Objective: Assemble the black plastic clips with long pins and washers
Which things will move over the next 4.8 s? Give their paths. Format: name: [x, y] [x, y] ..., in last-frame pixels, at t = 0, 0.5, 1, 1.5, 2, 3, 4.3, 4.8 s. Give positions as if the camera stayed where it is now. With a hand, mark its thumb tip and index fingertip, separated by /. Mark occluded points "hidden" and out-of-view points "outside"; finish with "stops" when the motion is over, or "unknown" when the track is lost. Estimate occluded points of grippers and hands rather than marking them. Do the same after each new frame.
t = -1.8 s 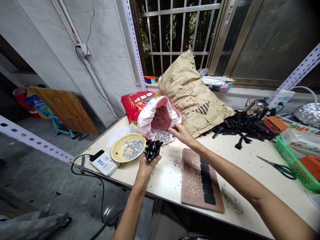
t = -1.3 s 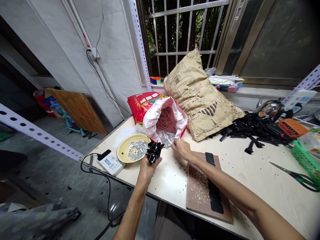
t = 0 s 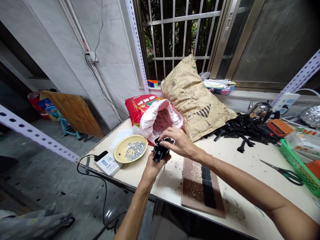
bunch of black plastic clips: [161, 151] [161, 152] [162, 150] [145, 150] [156, 149] [172, 147] [197, 138] [203, 143]
long thin metal pin: [159, 140] [169, 129] [167, 138] hidden hidden hidden hidden hidden
left hand: [171, 156]/[167, 150] [172, 159]/[169, 156] [173, 158]/[169, 152] [155, 155]/[150, 149] [165, 155]/[160, 153] [175, 147]/[173, 143] [178, 136]/[176, 146] unknown
right hand: [161, 142]/[160, 141] [175, 119]/[172, 118] [169, 136]/[167, 133] [172, 142]/[172, 141] [179, 127]/[177, 128] [171, 141]/[166, 144] [191, 139]/[191, 140] [195, 143]/[195, 147]

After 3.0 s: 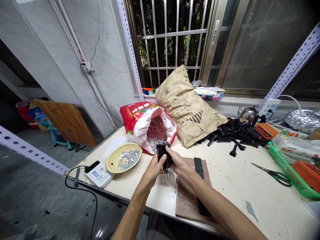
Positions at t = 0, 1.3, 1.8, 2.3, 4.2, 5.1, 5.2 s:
bunch of black plastic clips: [165, 155] [186, 145] [190, 149] [189, 151] [196, 147] stops
left hand: [168, 154]/[166, 150] [171, 143]/[168, 154] unknown
right hand: [164, 149]/[160, 151] [183, 146]/[183, 147] [187, 150]/[187, 153] [186, 155]/[188, 155] [202, 161]/[199, 158] [199, 170]/[196, 169] [197, 171]/[194, 170]

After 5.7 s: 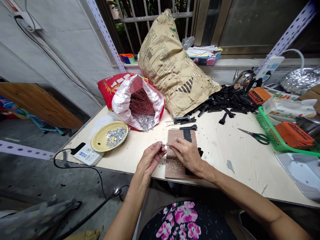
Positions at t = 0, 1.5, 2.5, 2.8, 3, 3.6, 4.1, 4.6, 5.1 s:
black plastic clip with pin: [197, 151] [205, 154] [212, 136] [214, 132] [210, 145] [222, 144] stops
black plastic clip with pin: [189, 128] [189, 128] [189, 128] [189, 128] [189, 128] [188, 127] [189, 122] [193, 140] [200, 144]
left hand: [163, 145]/[162, 144] [175, 145]/[175, 144] [175, 147]/[176, 143] [175, 147]/[177, 143] [175, 147]/[177, 143] [168, 145]/[170, 142] [158, 143]/[160, 142] [163, 137]/[163, 137] [170, 137]/[169, 136]
right hand: [172, 147]/[167, 145] [184, 146]/[182, 146] [194, 143]/[192, 148] [194, 143]/[193, 148] [192, 150]/[192, 153] [193, 129]/[193, 130] [178, 124]/[178, 127] [172, 140]/[166, 137] [177, 140]/[173, 138]

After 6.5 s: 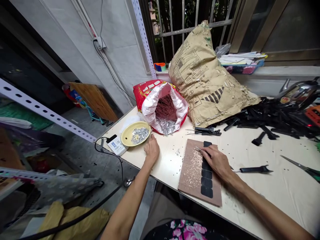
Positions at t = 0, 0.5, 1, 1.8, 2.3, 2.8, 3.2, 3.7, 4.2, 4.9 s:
black plastic clip with pin: [220, 161] [220, 161] [221, 162] [217, 166] [221, 170] [219, 172] [240, 157] [240, 165] [243, 155] [262, 168]
left hand: [154, 141]/[152, 135] [157, 139]/[156, 140] [161, 150]/[162, 148] [184, 152]/[184, 151] [187, 153]/[187, 153] [189, 154]/[189, 154] [193, 155]/[193, 153] [195, 155]/[193, 150] stops
right hand: [203, 152]/[201, 150] [204, 152]/[200, 150] [203, 152]/[201, 150] [193, 157]/[188, 153] [194, 158]/[193, 157] [195, 158]/[193, 159] [213, 150]/[212, 152] [216, 163]/[216, 166] [219, 163]/[216, 165] [233, 164]/[233, 163]

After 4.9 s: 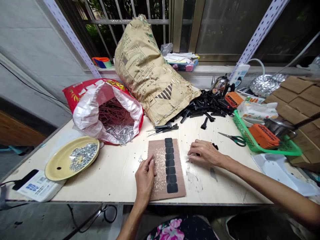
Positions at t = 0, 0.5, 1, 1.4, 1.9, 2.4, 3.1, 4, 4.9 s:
black plastic clip with pin: [210, 149] [212, 157] stops
black plastic clip with pin: hidden [164, 128] [158, 131] [168, 168] [190, 181] [201, 181] [201, 176] [204, 175] [204, 154]
left hand: [154, 161]/[153, 155] [133, 163]/[135, 159] [137, 162]/[138, 162] [142, 157]/[144, 157] [152, 163]/[151, 163] [156, 162]/[156, 163] [159, 160]/[158, 165] [163, 164]/[161, 170] [159, 158]/[160, 161]
right hand: [189, 156]/[190, 155] [160, 132]/[162, 134] [159, 132]/[159, 133] [155, 161]/[146, 157] [162, 163]/[158, 160] [166, 163]/[166, 162] [167, 162]/[168, 161] [171, 165]/[167, 165] [177, 148]/[178, 149]

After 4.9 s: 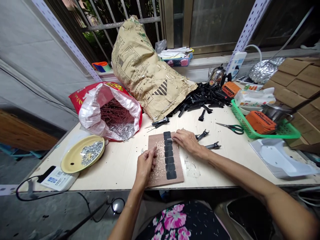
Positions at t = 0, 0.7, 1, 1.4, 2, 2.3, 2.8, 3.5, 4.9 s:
black plastic clip with pin: [190, 139] [190, 138] [191, 137] [188, 147] [204, 148] stops
black plastic clip with pin: hidden hidden hidden hidden hidden [162, 122] [194, 115] [210, 144] [203, 154]
left hand: [156, 149]/[159, 152] [155, 152]/[157, 150] [155, 152]/[157, 150] [155, 152]/[157, 150] [153, 152]/[156, 150] [140, 155]/[142, 151] [143, 148]/[144, 147] [152, 147]/[150, 148] [166, 153]/[165, 152]

